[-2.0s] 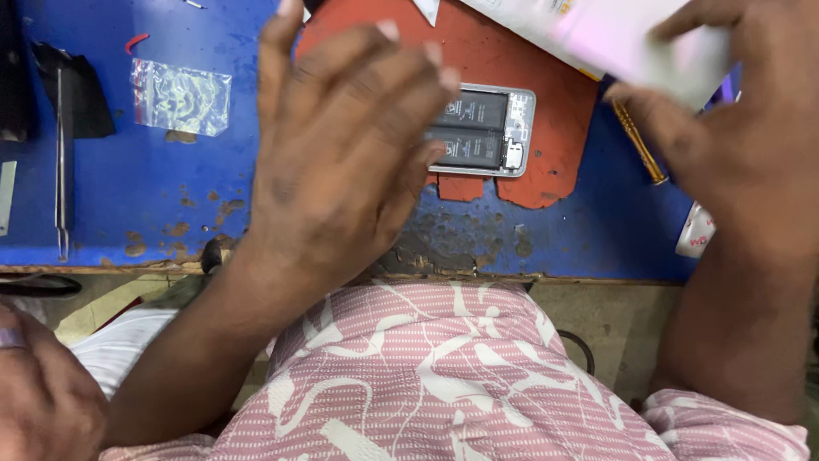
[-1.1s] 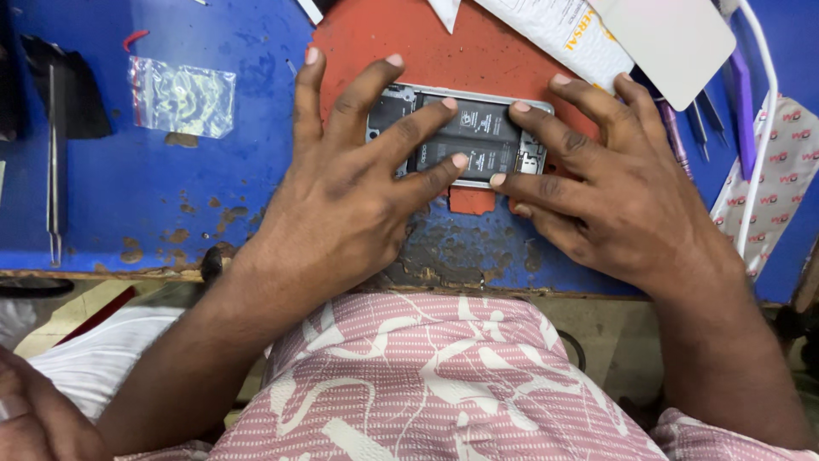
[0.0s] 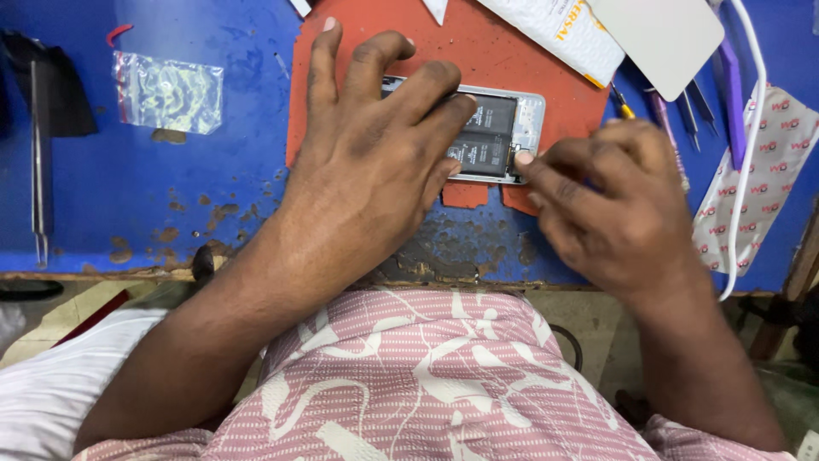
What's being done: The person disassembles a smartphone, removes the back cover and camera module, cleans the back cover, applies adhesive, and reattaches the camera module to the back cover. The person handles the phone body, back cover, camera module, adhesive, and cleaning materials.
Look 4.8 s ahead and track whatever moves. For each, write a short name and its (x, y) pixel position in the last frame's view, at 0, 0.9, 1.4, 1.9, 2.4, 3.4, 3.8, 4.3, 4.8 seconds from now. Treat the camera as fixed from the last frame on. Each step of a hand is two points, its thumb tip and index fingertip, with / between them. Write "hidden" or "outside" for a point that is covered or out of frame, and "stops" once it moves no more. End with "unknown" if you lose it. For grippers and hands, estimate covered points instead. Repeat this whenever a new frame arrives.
opened smartphone body with exposed battery: (471, 134) (470, 138) (472, 139) (474, 140) (468, 137) (472, 136) (480, 149) (450, 149) (450, 149)
left hand: (452, 164)/(464, 104) (453, 166)/(464, 108) (453, 166)/(461, 107) (455, 165)/(459, 112) (450, 169)/(461, 107) (451, 175)/(465, 110) (457, 203)/(480, 118) (328, 276)/(339, 224) (175, 243)/(176, 192)
right hand: (538, 189)/(527, 165) (529, 187)/(531, 174) (528, 190)/(533, 177) (541, 179)/(546, 170) (538, 175)/(544, 169) (691, 156)/(699, 172) (704, 169)/(714, 149) (516, 160)/(506, 121) (236, 227)/(132, 87)

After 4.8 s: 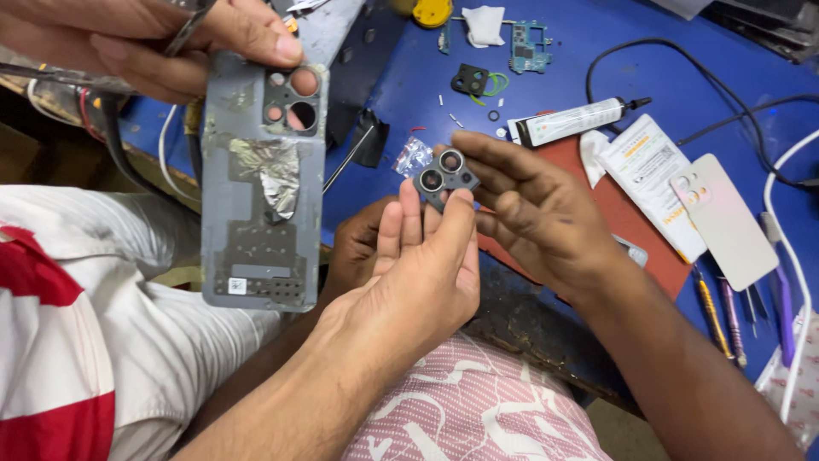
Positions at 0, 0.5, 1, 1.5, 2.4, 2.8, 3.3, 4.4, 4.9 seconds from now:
black camera lens module: (445, 178) (488, 166) (532, 300) (555, 276) (549, 265) (547, 260) (547, 263) hidden hidden
white cleaning cloth: (592, 155) (592, 155) (592, 155) (592, 155) (696, 284) (676, 310) (663, 308) (603, 287) (607, 287)
left hand: (421, 219)/(441, 193) (421, 241)/(444, 196) (522, 305)/(540, 242) (542, 317)/(580, 249) (520, 342)/(588, 221) (544, 296)/(590, 217) (542, 289)/(581, 230) (581, 291)/(627, 262) (575, 294)/(612, 276)
right hand: (505, 200)/(463, 142) (535, 190)/(504, 117) (521, 317)/(563, 266) (646, 231)/(661, 203) (730, 290)/(741, 285) (711, 309)/(728, 314) (693, 316)/(702, 301) (604, 277)/(610, 262) (614, 271)/(613, 266)

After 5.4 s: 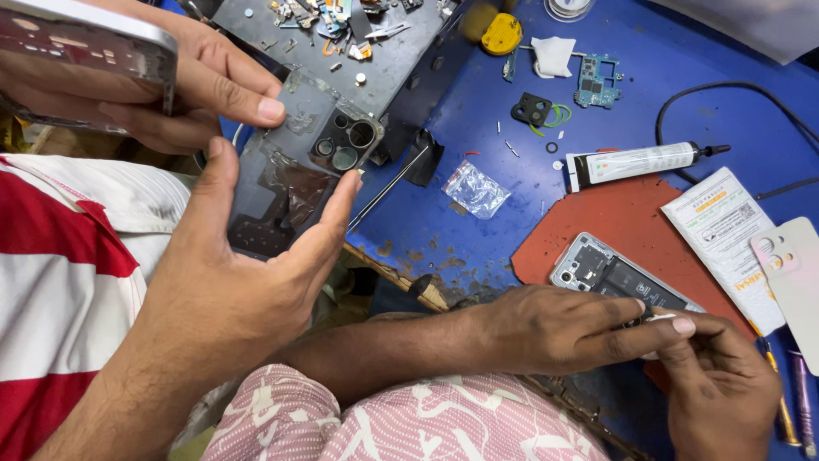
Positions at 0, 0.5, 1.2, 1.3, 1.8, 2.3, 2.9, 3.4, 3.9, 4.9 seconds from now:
black camera lens module: hidden hidden hidden hidden hidden hidden (634, 310) (605, 270) (613, 276) (635, 292)
white cleaning cloth: (658, 321) (658, 315) (656, 343) (660, 338) (672, 339) (654, 342) (757, 354) (775, 341) stops
left hand: (629, 339)/(676, 326) (610, 325)/(656, 309) (623, 361)/(673, 362) (622, 362)/(676, 362) (627, 359)/(686, 357) (625, 368)/(671, 354) (611, 349)/(633, 289) (590, 282)/(614, 238) (596, 289)/(614, 260) (613, 309)/(634, 262)
right hand: (665, 326)/(662, 322) (648, 319)/(653, 303) (626, 348)/(647, 350) (627, 351)/(649, 356) (626, 351)/(654, 354) (630, 345)/(659, 354) (736, 344)/(738, 334) (716, 345)/(730, 331) (665, 337)/(687, 315) (633, 324)/(686, 291)

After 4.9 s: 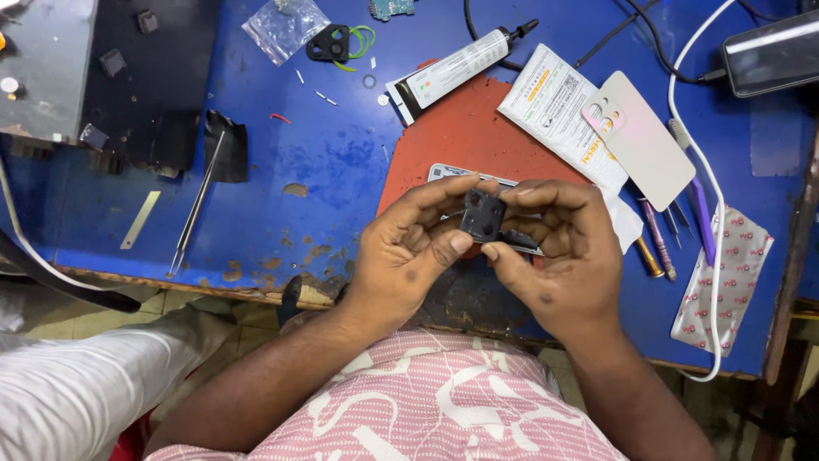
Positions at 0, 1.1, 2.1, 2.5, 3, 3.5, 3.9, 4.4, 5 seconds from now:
pearly pink-white back cover with grey inside: (639, 141) (718, 168) (528, 203) (523, 212) (481, 207) (481, 208) (483, 215) (479, 217) (480, 209)
black camera lens module: (482, 215) (443, 213) (429, 201) (415, 192) (435, 205) (437, 210) (442, 214) (440, 216) (441, 208)
left hand: (466, 242)/(472, 184) (428, 225)/(442, 166) (415, 213)/(436, 156) (426, 203)/(421, 171) (397, 186)/(444, 173) (402, 191)/(444, 175) (422, 207)/(445, 176) (430, 216)/(441, 170) (415, 197)/(435, 188)
right hand: (491, 248)/(526, 197) (723, 211)/(679, 142) (487, 249)/(562, 151) (490, 252)/(539, 152) (471, 250)/(497, 168) (474, 252)/(492, 168) (476, 255)/(489, 171) (473, 260)/(488, 175) (473, 255)/(492, 169)

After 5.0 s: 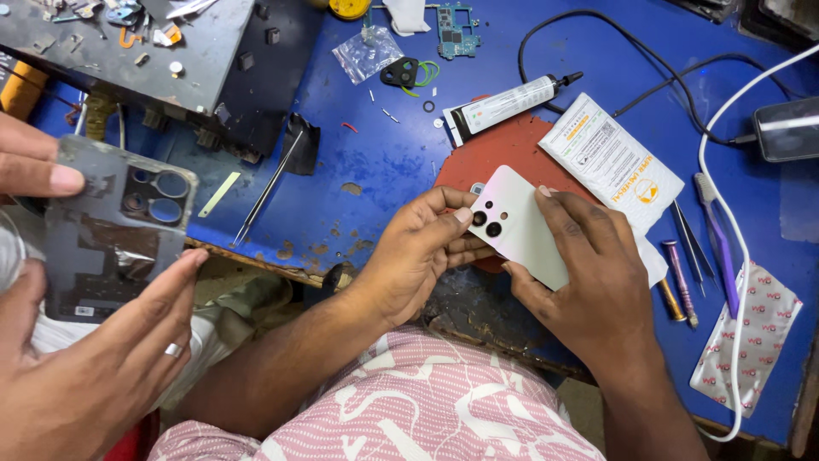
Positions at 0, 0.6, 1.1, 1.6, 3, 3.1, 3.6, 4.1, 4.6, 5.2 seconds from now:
pearly pink-white back cover with grey inside: (525, 227) (526, 228) (532, 229) (536, 228) (543, 282) (536, 283) (508, 306) (517, 264) (576, 264) (572, 251)
black camera lens module: (488, 223) (490, 221) (492, 224) (498, 225) (527, 235) (517, 232) (479, 261) (481, 235) (540, 245) (524, 160)
left hand: (466, 210)/(483, 205) (468, 214)/(476, 194) (470, 218)/(482, 199) (474, 217)/(491, 205) (525, 230)/(535, 206) (511, 229)/(518, 206) (471, 259)/(472, 236) (478, 236)/(478, 204) (540, 270)/(548, 206) (533, 257)/(549, 191)
right hand: (513, 269)/(542, 190) (511, 271)/(544, 191) (514, 272)/(553, 193) (519, 270)/(552, 192) (539, 246)/(529, 231) (539, 246)/(528, 226) (518, 269)/(511, 242) (519, 310)/(541, 236) (543, 275)/(573, 226) (619, 207)/(615, 198)

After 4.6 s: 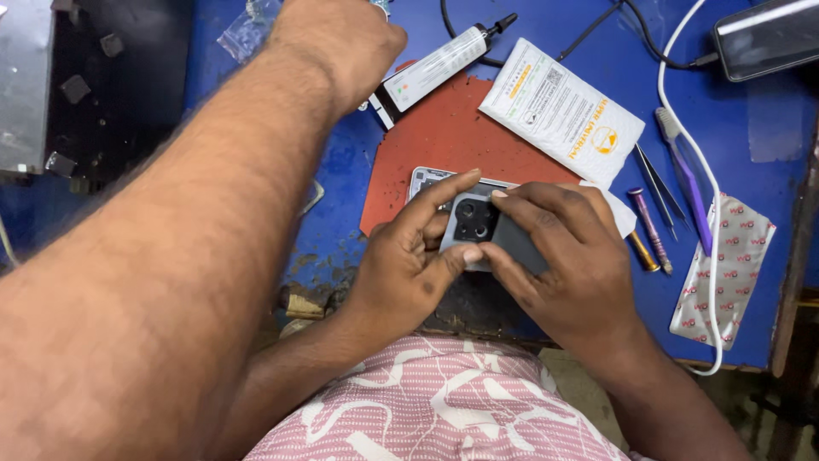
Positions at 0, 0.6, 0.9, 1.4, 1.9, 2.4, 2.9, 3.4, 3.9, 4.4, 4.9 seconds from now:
opened smartphone body with exposed battery: (463, 187) (463, 187) (463, 187) (463, 187) (463, 187) (463, 187) (478, 202) (476, 208) (467, 191) (464, 176) (437, 180)
pearly pink-white back cover with grey inside: (512, 237) (510, 221) (510, 210) (569, 173) (508, 218) (550, 191) (557, 113) (611, 98) (491, 284) (476, 257) (462, 260)
black camera lens module: (475, 220) (444, 125) stops
white packet with orange print: (562, 113) (562, 113) (562, 113) (562, 113) (562, 113) (562, 113) (529, 98) (585, 87) (470, 281) (457, 254) (439, 260)
white adhesive tube with black nozzle: (433, 72) (433, 72) (433, 72) (455, 47) (465, 28) (472, 13) (415, 72) stops
left hand: (474, 249)/(474, 176) (469, 234)/(477, 157) (466, 222)/(471, 144) (440, 122)/(457, 67) (459, 59)/(469, 31) (464, 81)/(485, 37) (456, 241)/(461, 166) (435, 237)/(443, 155) (429, 227)/(426, 132) (407, 203)/(422, 124) (368, 251)/(381, 218)
right hand: (481, 254)/(501, 197) (551, 166)/(545, 156) (528, 205)/(542, 151) (550, 220)/(585, 141) (502, 262)/(512, 185) (544, 230)/(572, 150) (551, 157)/(578, 87) (594, 150)/(625, 78) (498, 331)/(483, 266) (484, 301)/(474, 248) (484, 286)/(484, 235)

